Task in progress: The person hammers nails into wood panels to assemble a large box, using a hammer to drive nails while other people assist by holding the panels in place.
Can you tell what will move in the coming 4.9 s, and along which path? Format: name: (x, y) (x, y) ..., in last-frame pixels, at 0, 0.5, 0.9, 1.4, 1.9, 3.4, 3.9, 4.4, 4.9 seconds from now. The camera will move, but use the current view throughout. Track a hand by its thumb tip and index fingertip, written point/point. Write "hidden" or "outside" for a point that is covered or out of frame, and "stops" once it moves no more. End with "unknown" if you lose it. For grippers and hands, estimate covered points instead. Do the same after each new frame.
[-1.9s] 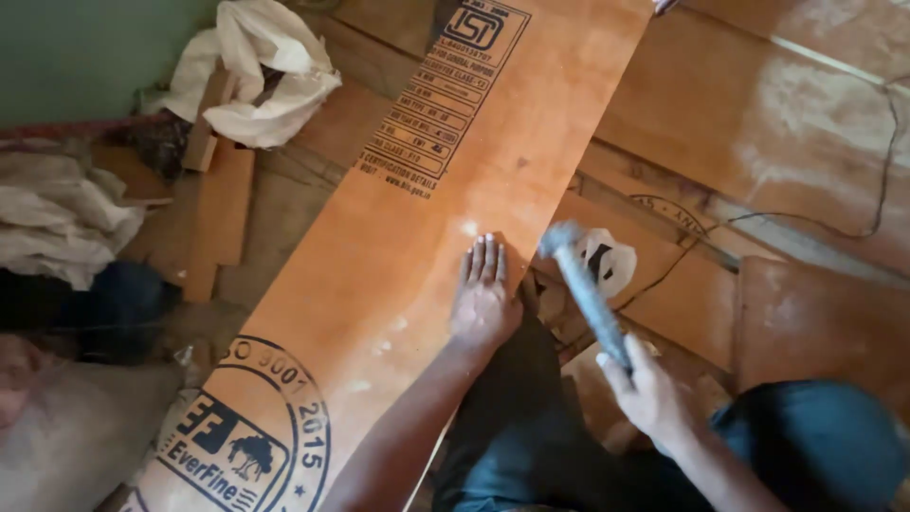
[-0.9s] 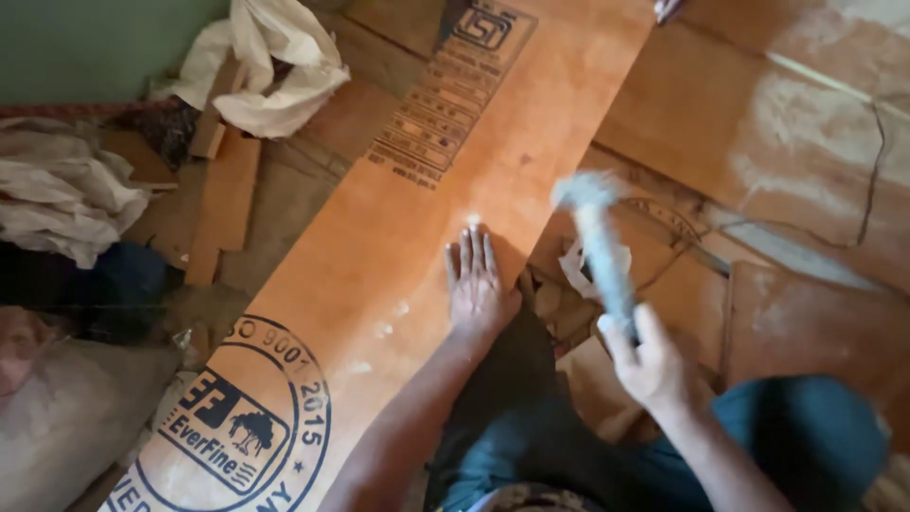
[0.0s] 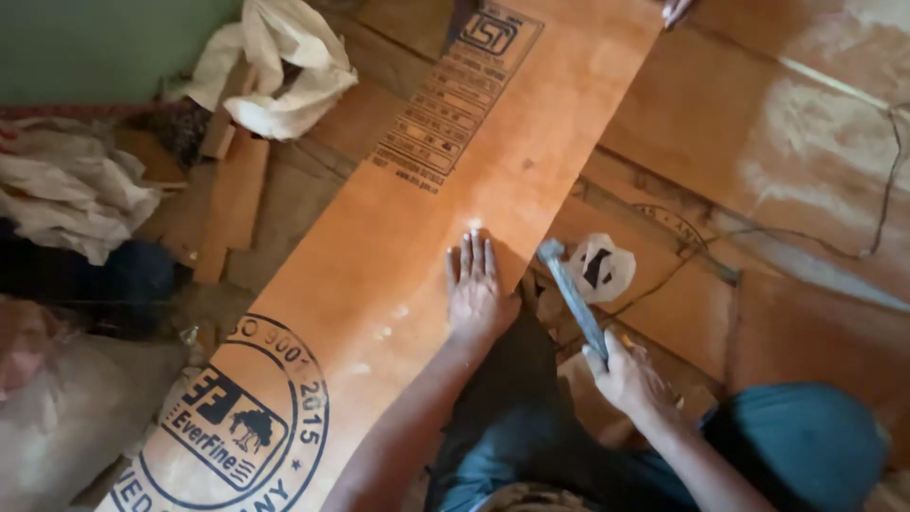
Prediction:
hammer: (577, 306) (594, 319) (617, 278) (659, 275) (745, 224) (695, 367) (672, 295) (666, 275) (683, 302)
left hand: (513, 299)/(484, 241) (524, 291)/(500, 239) (547, 181)/(524, 132) (494, 321)/(485, 269) (569, 357)/(579, 331) (585, 313)/(588, 296) (579, 262)/(582, 254) (580, 256)/(583, 252) (599, 228)/(592, 179)
right hand: (587, 345)/(606, 328) (592, 347)/(607, 346) (608, 305)/(613, 316) (646, 292)/(650, 300) (722, 249)/(727, 256) (689, 388)/(693, 397) (691, 331)/(708, 332) (678, 316)/(689, 314) (690, 337)/(701, 348)

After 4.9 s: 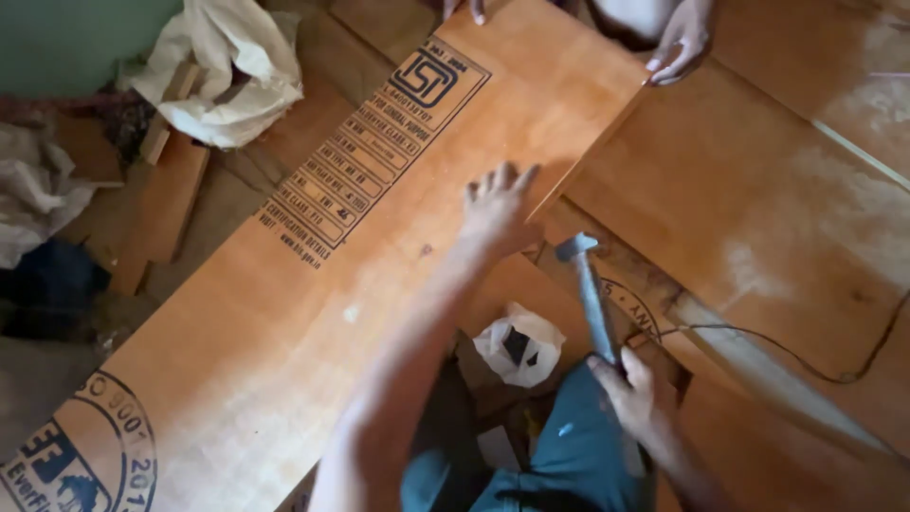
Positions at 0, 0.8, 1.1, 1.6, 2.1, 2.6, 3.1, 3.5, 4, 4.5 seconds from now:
hammer: (597, 324) (641, 336) (617, 345) (782, 293) (737, 228) (791, 310) (792, 348) (593, 243) (597, 356) (612, 416)
left hand: (527, 227)/(531, 170) (464, 249)/(470, 182) (386, 361)/(388, 294) (419, 229)/(401, 195) (426, 244)/(412, 200) (427, 246)/(412, 198) (433, 241)/(416, 196) (433, 239)/(418, 194) (454, 248)/(437, 205) (548, 180)/(540, 123)
right hand: (592, 363)/(603, 376) (630, 357)/(635, 369) (614, 376)/(621, 385) (635, 351)/(629, 346) (585, 323)/(613, 326) (575, 340)/(593, 340) (575, 330)/(592, 341) (568, 325)/(584, 330) (590, 392)/(603, 391) (599, 424)/(598, 434)

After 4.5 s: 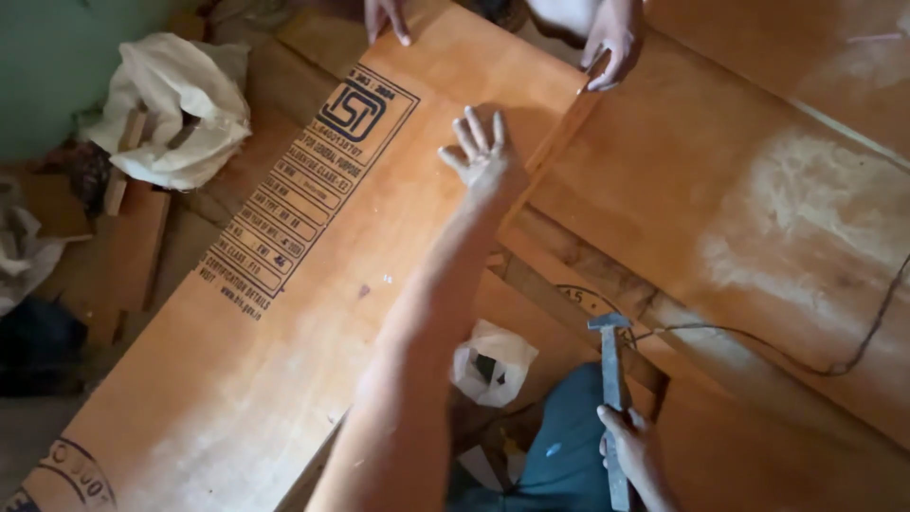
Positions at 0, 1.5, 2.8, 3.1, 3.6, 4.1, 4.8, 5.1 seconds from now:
hammer: (613, 395) (615, 347) (621, 303) (629, 190) (606, 60) (589, 61) outside outside
left hand: (515, 167)/(497, 110) (504, 315)/(506, 303) (504, 117)/(518, 91) (517, 43)/(523, 28) (524, 34)/(515, 13) (522, 40)/(513, 12) (530, 65)/outside (533, 58)/outside
right hand: (600, 406)/(602, 415) (608, 360)/(611, 377) (617, 330)/(618, 334) (628, 228)/(640, 228) (615, 97)/(626, 80) (600, 98)/(610, 84) (637, 40)/(650, 27) (641, 40)/(658, 32)

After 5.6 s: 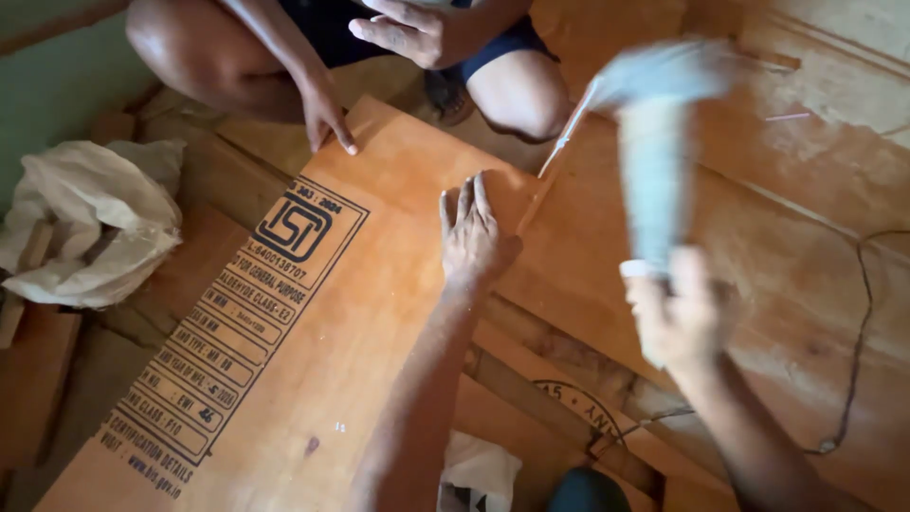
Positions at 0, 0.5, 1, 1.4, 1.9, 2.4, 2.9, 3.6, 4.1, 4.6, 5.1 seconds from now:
hammer: (657, 185) (698, 178) (642, 187) (606, 231) (586, 317) (537, 494) outside outside (539, 486) (542, 485) (567, 482)
left hand: (516, 244)/(474, 178) (517, 244)/(475, 179) (513, 248)/(470, 179) (510, 250)/(465, 181) (501, 252)/(467, 180) (492, 213)/(486, 157) (352, 447)/(357, 374) (394, 489)/(394, 481) (405, 471)/(403, 467) (411, 470)/(411, 456) (434, 439)/(446, 425)
right hand: (631, 276)/(652, 277) (658, 283)/(679, 283) (629, 271)/(651, 266) (605, 273)/(626, 273) (582, 344)/(590, 339) (525, 487)/(523, 475) outside outside (529, 509)/(530, 509) (533, 506)/(533, 507) outside

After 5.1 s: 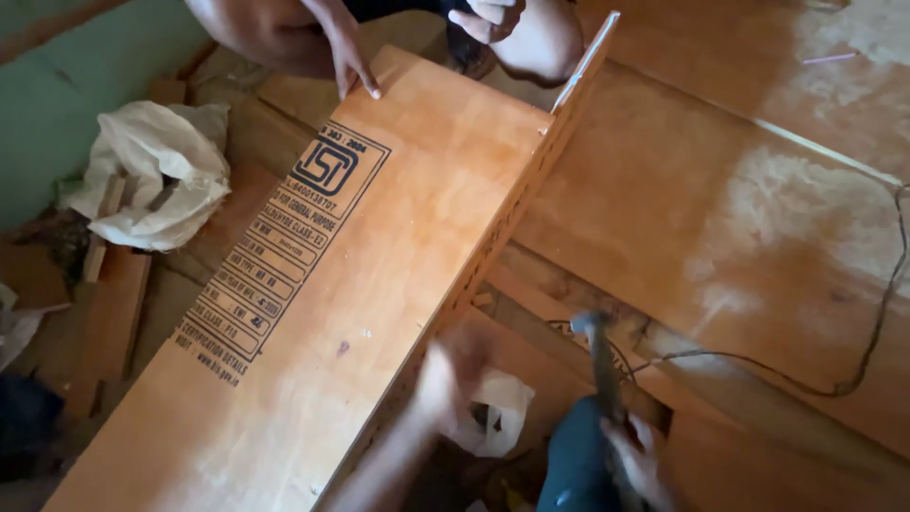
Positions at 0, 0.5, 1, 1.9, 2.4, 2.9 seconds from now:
hammer: (609, 391) (569, 282) (540, 266) (565, 257) (567, 246) (558, 232)
left hand: (476, 346)/(486, 337) (478, 229)/(480, 222) (479, 228)/(482, 222) (495, 246)/(442, 188) stops
right hand: (604, 416)/(605, 420) (580, 332)/(597, 323) (556, 313)/(572, 296) (567, 274)/(590, 269) (569, 269)/(591, 268) (567, 263)/(586, 264)

